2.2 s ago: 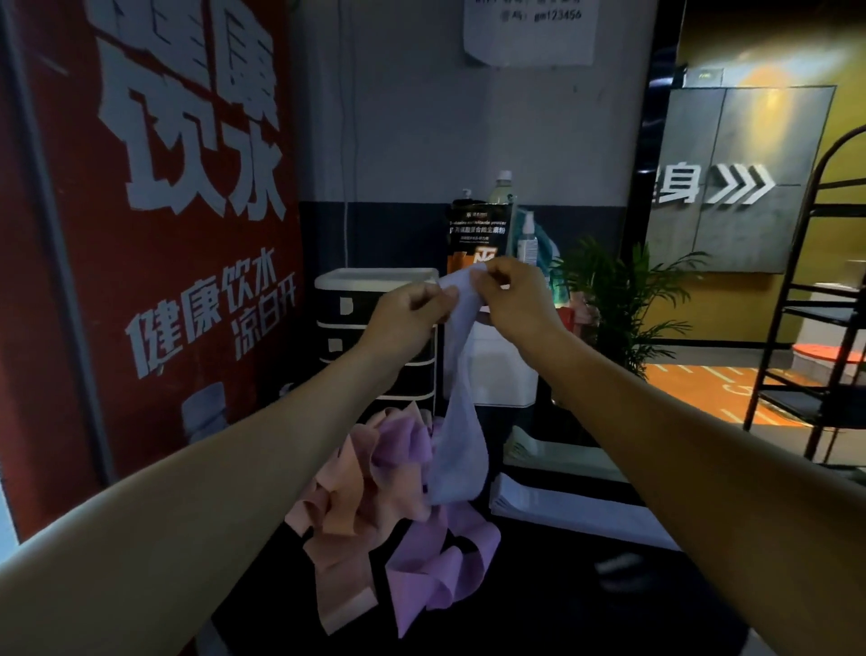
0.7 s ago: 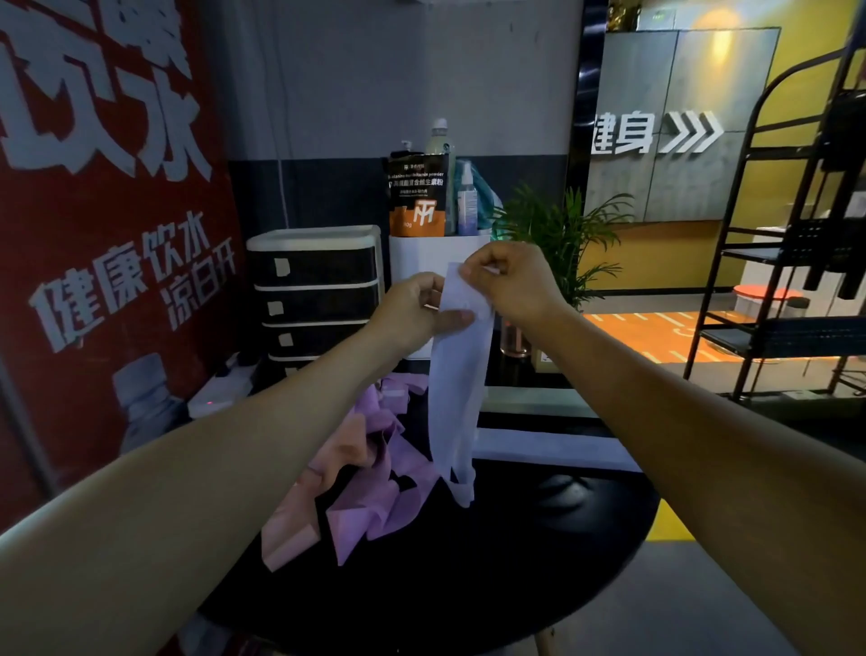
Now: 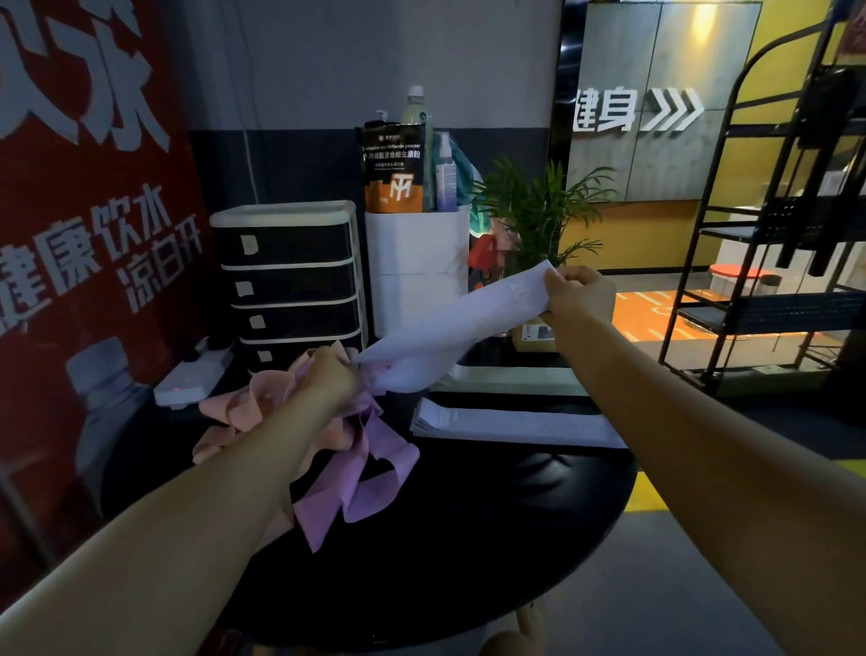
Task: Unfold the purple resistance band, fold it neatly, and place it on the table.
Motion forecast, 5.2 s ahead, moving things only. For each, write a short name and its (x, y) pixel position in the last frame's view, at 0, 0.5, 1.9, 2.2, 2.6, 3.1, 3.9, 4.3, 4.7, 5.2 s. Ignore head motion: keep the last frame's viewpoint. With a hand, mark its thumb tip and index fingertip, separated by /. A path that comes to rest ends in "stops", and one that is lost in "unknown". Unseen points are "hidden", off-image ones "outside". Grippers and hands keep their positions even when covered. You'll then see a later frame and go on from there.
lavender resistance band: (453, 331) (481, 357) (519, 411) (522, 416) (518, 421) (507, 420) (512, 421) (526, 424) (517, 417) (517, 417)
left hand: (352, 366)/(351, 371) (383, 362)/(389, 361) (418, 391)/(422, 381) (422, 402)/(419, 387) (421, 414)/(416, 399) (443, 435)/(442, 375) (470, 439)/(469, 383) (490, 443)/(494, 405) (472, 418)/(474, 390) (336, 391)/(342, 371)
right hand: (546, 270)/(544, 275) (585, 321)/(583, 327) (624, 396)/(622, 398) (633, 406)/(626, 402) (637, 412)/(632, 407) (505, 441)/(510, 389) (524, 446)/(523, 395) (551, 446)/(552, 406) (518, 426)/(519, 390) (388, 401)/(390, 378)

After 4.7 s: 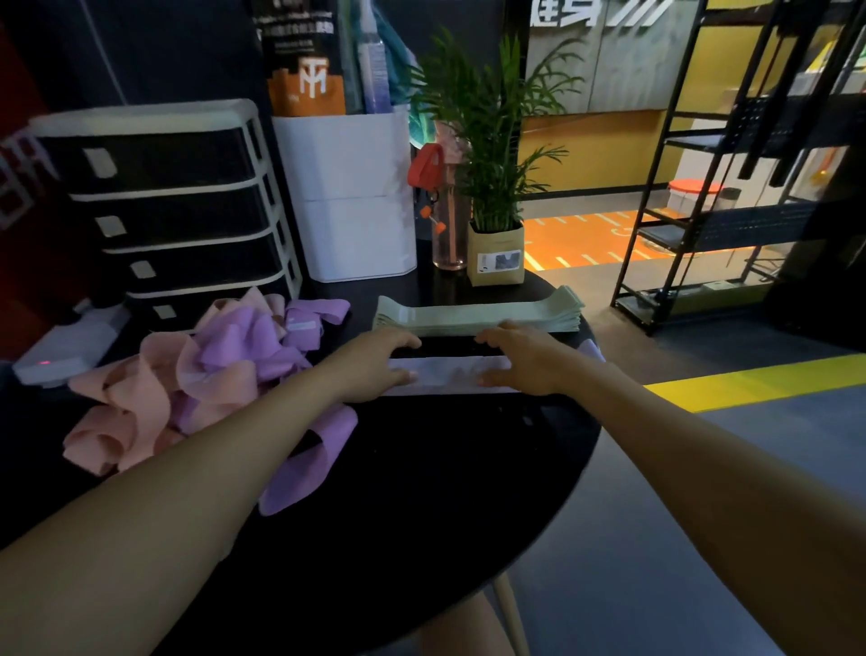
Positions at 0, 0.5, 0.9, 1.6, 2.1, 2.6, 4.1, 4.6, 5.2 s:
lavender resistance band: hidden hidden hidden hidden (263, 325) hidden (238, 308) (207, 301) (207, 229)
bunch of tangled pink bands: (142, 399) (142, 399) (142, 399) (139, 412) (20, 349) (78, 406) (108, 403) stops
bunch of tangled purple bands: (246, 341) (246, 341) (246, 341) (194, 345) (143, 236) (222, 331) (216, 347) (186, 348) (193, 328)
left hand: (418, 370)/(421, 336) (245, 353)/(252, 326) (177, 341)/(171, 319) (113, 418)/(118, 403) (48, 257)/(27, 261) (180, 350)/(161, 298) (184, 309)/(198, 306) (130, 319)/(135, 323) (240, 204)/(226, 190)
right hand: (471, 376)/(473, 333) (314, 359)/(317, 330) (263, 334)/(273, 315) (234, 353)/(222, 353) (171, 176)/(140, 170) (266, 326)/(259, 299) (282, 314)/(292, 315) (246, 289)/(253, 302) (232, 150)/(238, 174)

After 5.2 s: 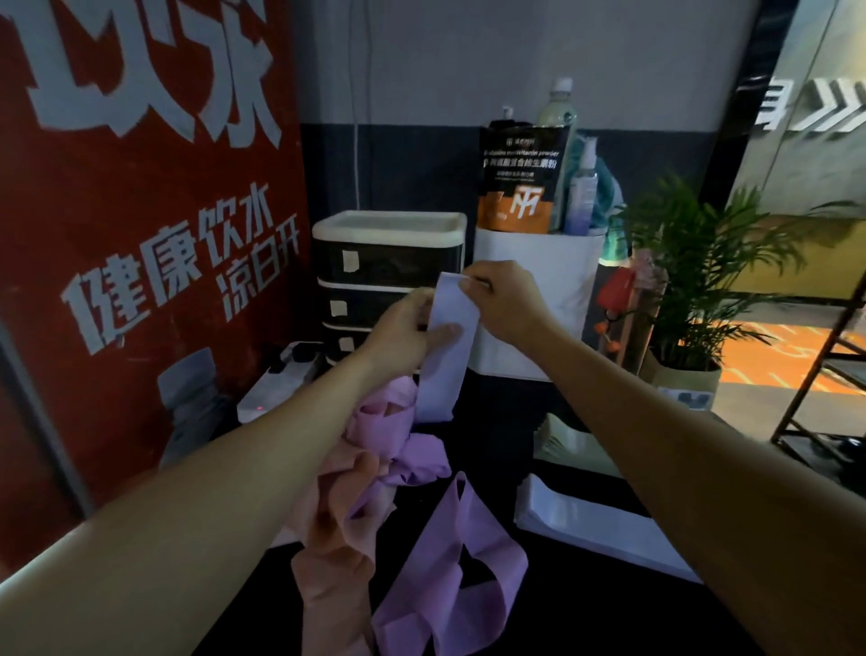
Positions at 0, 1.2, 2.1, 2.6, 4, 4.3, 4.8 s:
lavender resistance band: (444, 352) (510, 366) (630, 460) (663, 536) (670, 543) stops
left hand: (468, 327)/(452, 307) (487, 265)/(501, 263) (512, 386)/(515, 371) (537, 477)/(544, 467) (533, 503)/(526, 465) stops
right hand: (469, 278)/(472, 302) (508, 297)/(516, 307) (754, 526)/(756, 526) (829, 538)/(829, 524) (611, 546)/(623, 501) stops

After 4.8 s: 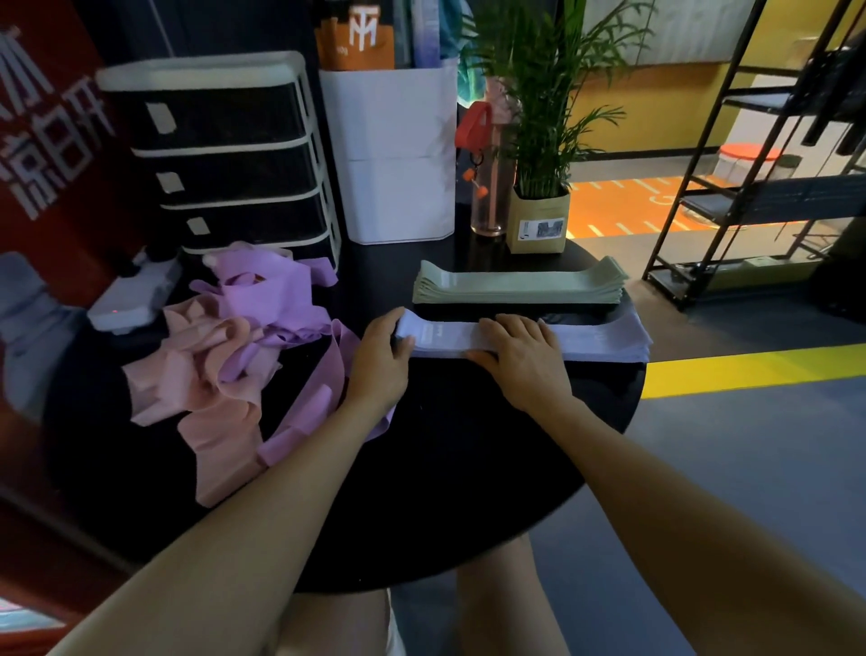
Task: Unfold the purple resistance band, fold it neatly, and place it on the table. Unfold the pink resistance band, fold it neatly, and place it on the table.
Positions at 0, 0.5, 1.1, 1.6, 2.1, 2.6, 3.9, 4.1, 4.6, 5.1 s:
purple resistance band: (318, 396) (318, 396) (318, 396) (329, 429) (307, 303) (334, 330) stops
pink resistance band: hidden hidden (168, 354) (168, 354) (164, 313) (177, 279) (269, 259) (264, 251) (343, 287) (395, 363)
left hand: (407, 334)/(401, 308) (331, 311)/(340, 296) (230, 389)/(229, 366) (244, 414)/(228, 397) (186, 296)/(180, 294) (186, 285)/(170, 296) (295, 226)/(287, 241) (292, 226)/(289, 225) (313, 343)/(309, 343) (303, 368)/(306, 359)
right hand: (470, 347)/(483, 318) (369, 326)/(375, 301) (285, 392)/(288, 372) (323, 411)/(312, 413) (250, 184)/(233, 180) (217, 235)/(215, 239) (322, 151)/(327, 155) (336, 156)/(333, 164) (471, 189)/(466, 199) (545, 304)/(538, 324)

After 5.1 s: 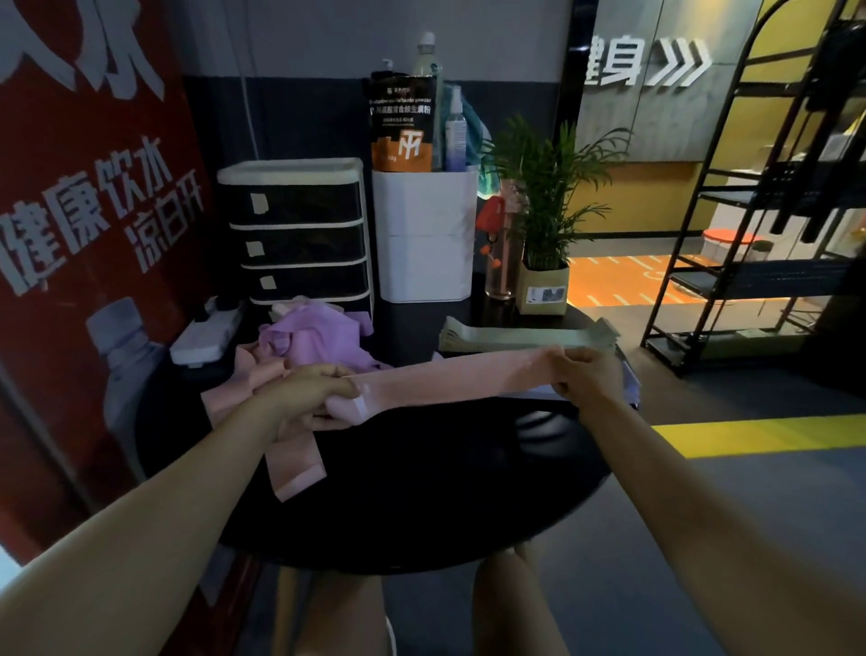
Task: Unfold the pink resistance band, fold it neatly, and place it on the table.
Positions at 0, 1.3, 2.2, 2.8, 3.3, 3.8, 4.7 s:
pink resistance band: (447, 380) (491, 436) (483, 435) stops
pink resistance band: (294, 463) (294, 463) (294, 463) (285, 455) (279, 373) (295, 325) (334, 334)
left hand: (359, 393)/(363, 386) (384, 411)/(368, 426) (370, 406)/(377, 395) (275, 433)/(280, 428) (283, 379)/(292, 386) (274, 343)/(278, 362) (291, 386)/(299, 371)
right hand: (552, 351)/(546, 366) (597, 414)/(596, 424) (515, 407)/(521, 395) (301, 472)/(297, 457) (296, 352)/(297, 348) (327, 291)/(324, 292) (418, 261)/(410, 263)

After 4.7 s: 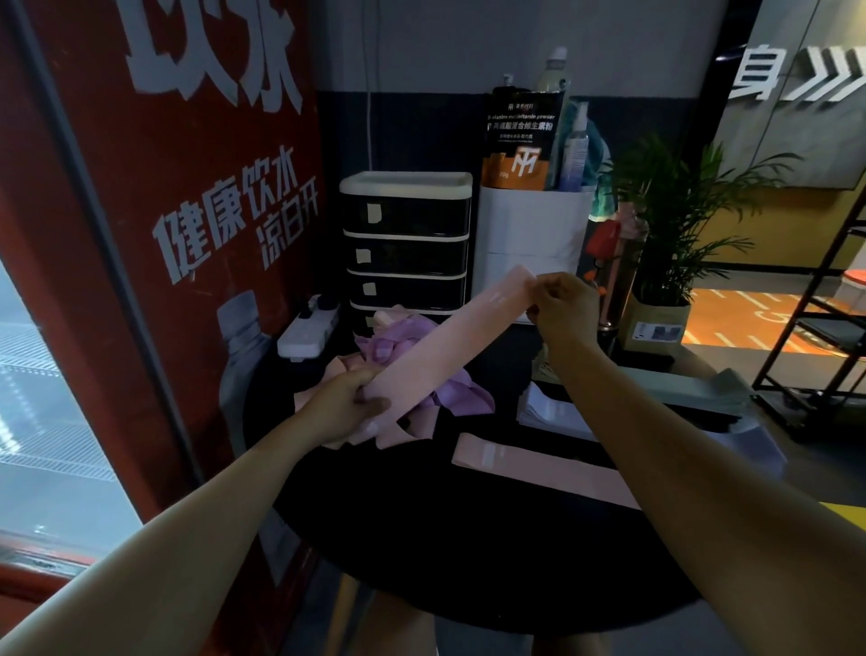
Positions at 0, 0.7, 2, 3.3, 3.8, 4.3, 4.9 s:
pink resistance band: (440, 354) (515, 378) (583, 479) (578, 477) (599, 482) stops
pink resistance band: (410, 426) (410, 426) (410, 426) (410, 426) (410, 426) (400, 429) (409, 335)
left hand: (389, 398)/(396, 384) (406, 345)/(411, 360) (462, 436)/(461, 425) (478, 435)/(474, 418) (407, 415)/(419, 395) (383, 438)/(385, 412) (408, 355)/(403, 354)
right hand: (533, 287)/(526, 289) (641, 368)/(633, 366) (739, 510)/(735, 516) (679, 477)/(687, 463) (488, 424)/(490, 408) (413, 446)/(412, 438) (431, 320)/(422, 322)

